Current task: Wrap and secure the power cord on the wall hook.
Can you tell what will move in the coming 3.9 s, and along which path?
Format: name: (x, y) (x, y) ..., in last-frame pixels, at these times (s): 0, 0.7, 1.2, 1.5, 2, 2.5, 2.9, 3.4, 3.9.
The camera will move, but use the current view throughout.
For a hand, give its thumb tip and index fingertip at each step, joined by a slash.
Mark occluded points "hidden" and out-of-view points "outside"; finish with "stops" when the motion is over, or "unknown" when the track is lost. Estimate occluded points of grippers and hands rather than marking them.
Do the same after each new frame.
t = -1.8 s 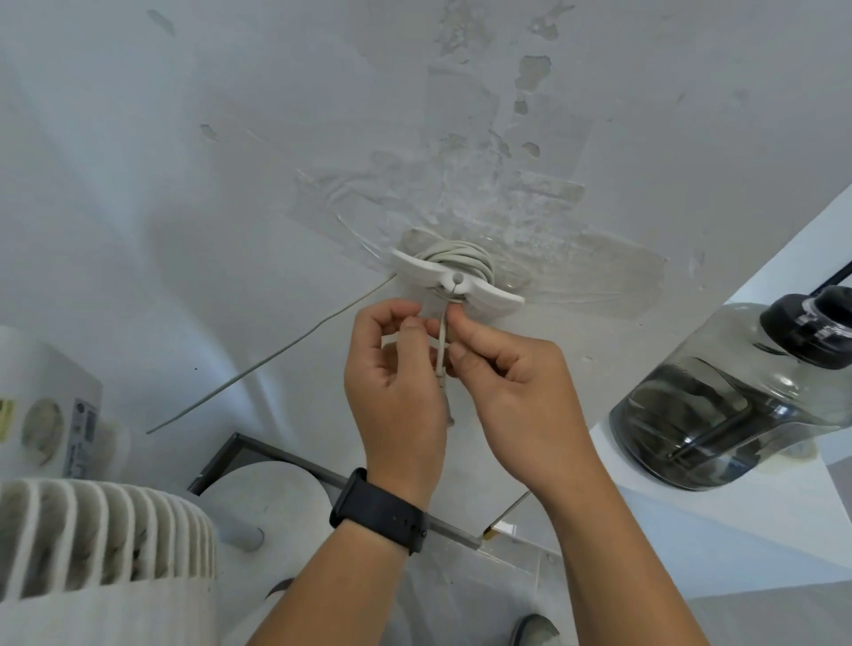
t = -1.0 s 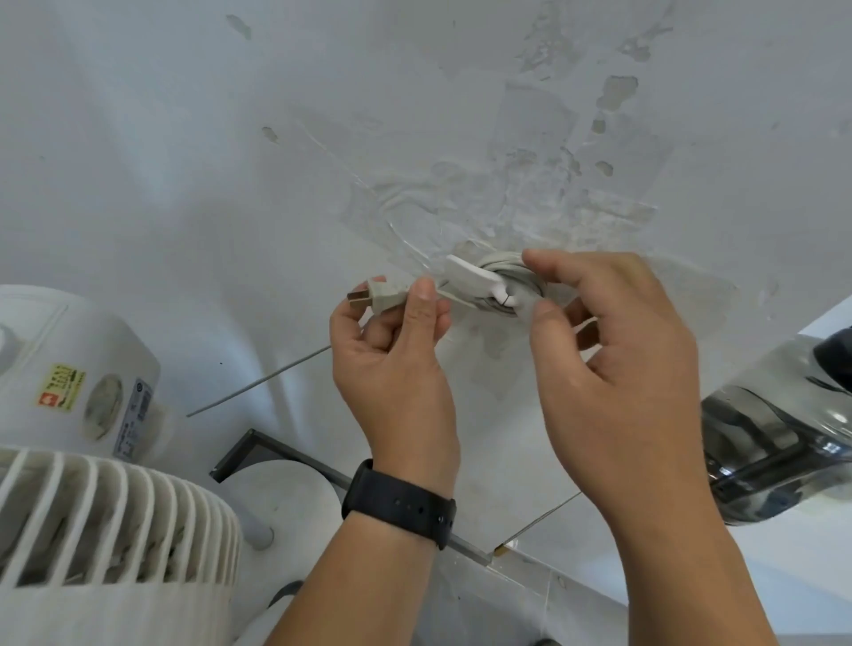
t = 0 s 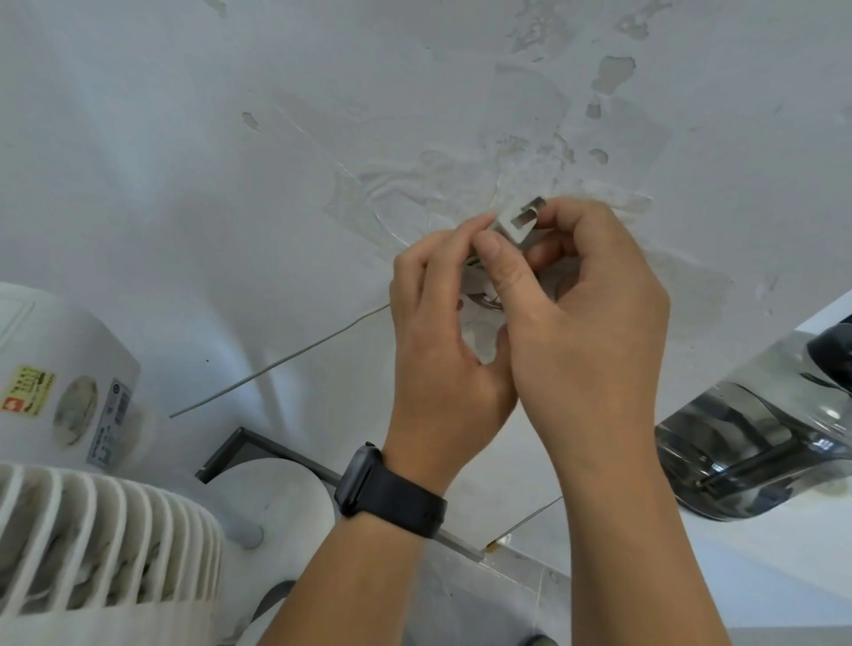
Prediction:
white power cord with plug: (490, 256) (508, 246) (517, 253) (525, 253) (517, 267) (505, 260) (510, 269) (507, 267) (519, 258)
left hand: (516, 305)/(484, 230) (505, 289)/(481, 231) (515, 288)/(479, 241) (490, 297)/(489, 242) (497, 304)/(488, 253) (480, 275)/(469, 266) (471, 276)/(481, 262) (478, 281)/(485, 268) (476, 282)/(474, 248)
right hand: (486, 227)/(514, 214) (565, 180)/(572, 133) (615, 214)/(612, 150) (636, 226)/(637, 155) (554, 317)/(590, 319) (514, 305)/(486, 338) (543, 314)/(507, 346) (505, 314)/(466, 326) (570, 247)/(543, 264)

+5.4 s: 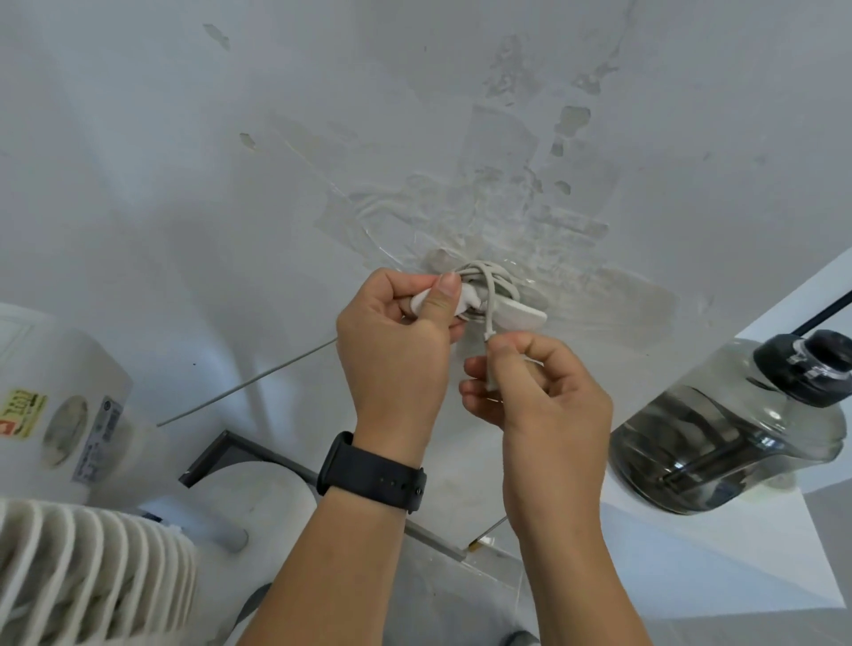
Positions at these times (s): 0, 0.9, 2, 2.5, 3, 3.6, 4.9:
left hand: (449, 276)/(443, 291) (468, 307)/(448, 299) (480, 290)/(445, 286) (464, 312)/(438, 272) (462, 318)/(448, 286) (462, 316)/(458, 289) (450, 312)/(449, 313)
right hand: (492, 341)/(488, 345) (483, 322)/(455, 334) (516, 308)/(524, 320) (491, 308)/(506, 284) (492, 314)/(504, 290) (494, 306)/(515, 303) (470, 312)/(498, 328)

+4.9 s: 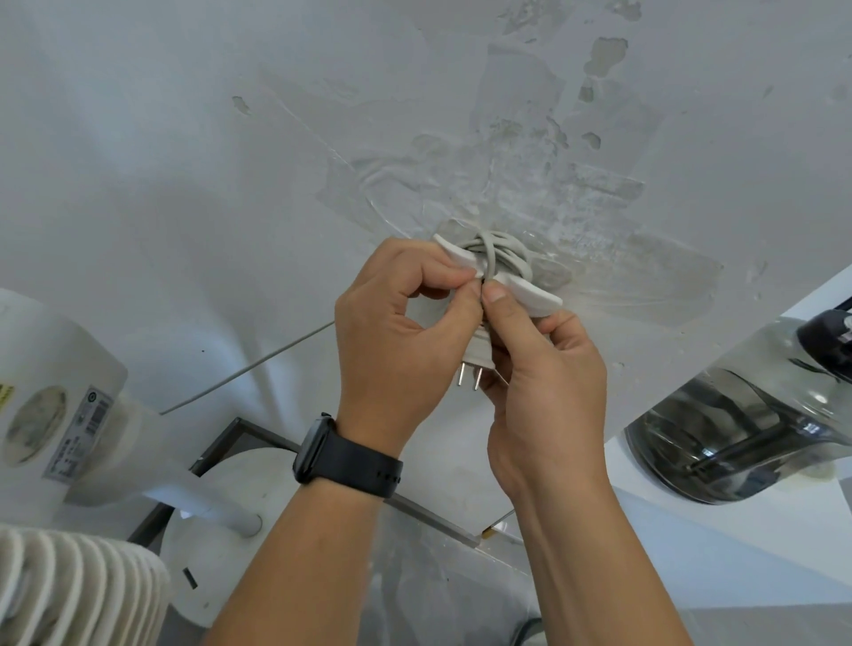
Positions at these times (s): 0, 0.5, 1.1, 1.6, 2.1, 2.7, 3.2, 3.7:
left hand: (464, 286)/(464, 287) (466, 286)/(470, 282) (481, 273)/(477, 266) (483, 275)/(456, 260) (484, 289)/(459, 261) (488, 289)/(457, 264) (489, 293)/(445, 281) (481, 299)/(447, 292)
right hand: (487, 285)/(518, 303) (490, 277)/(547, 292) (508, 283)/(521, 277) (509, 279)/(512, 266) (525, 264)/(509, 260) (533, 277)/(500, 260) (523, 276)/(512, 273) (484, 293)/(493, 270)

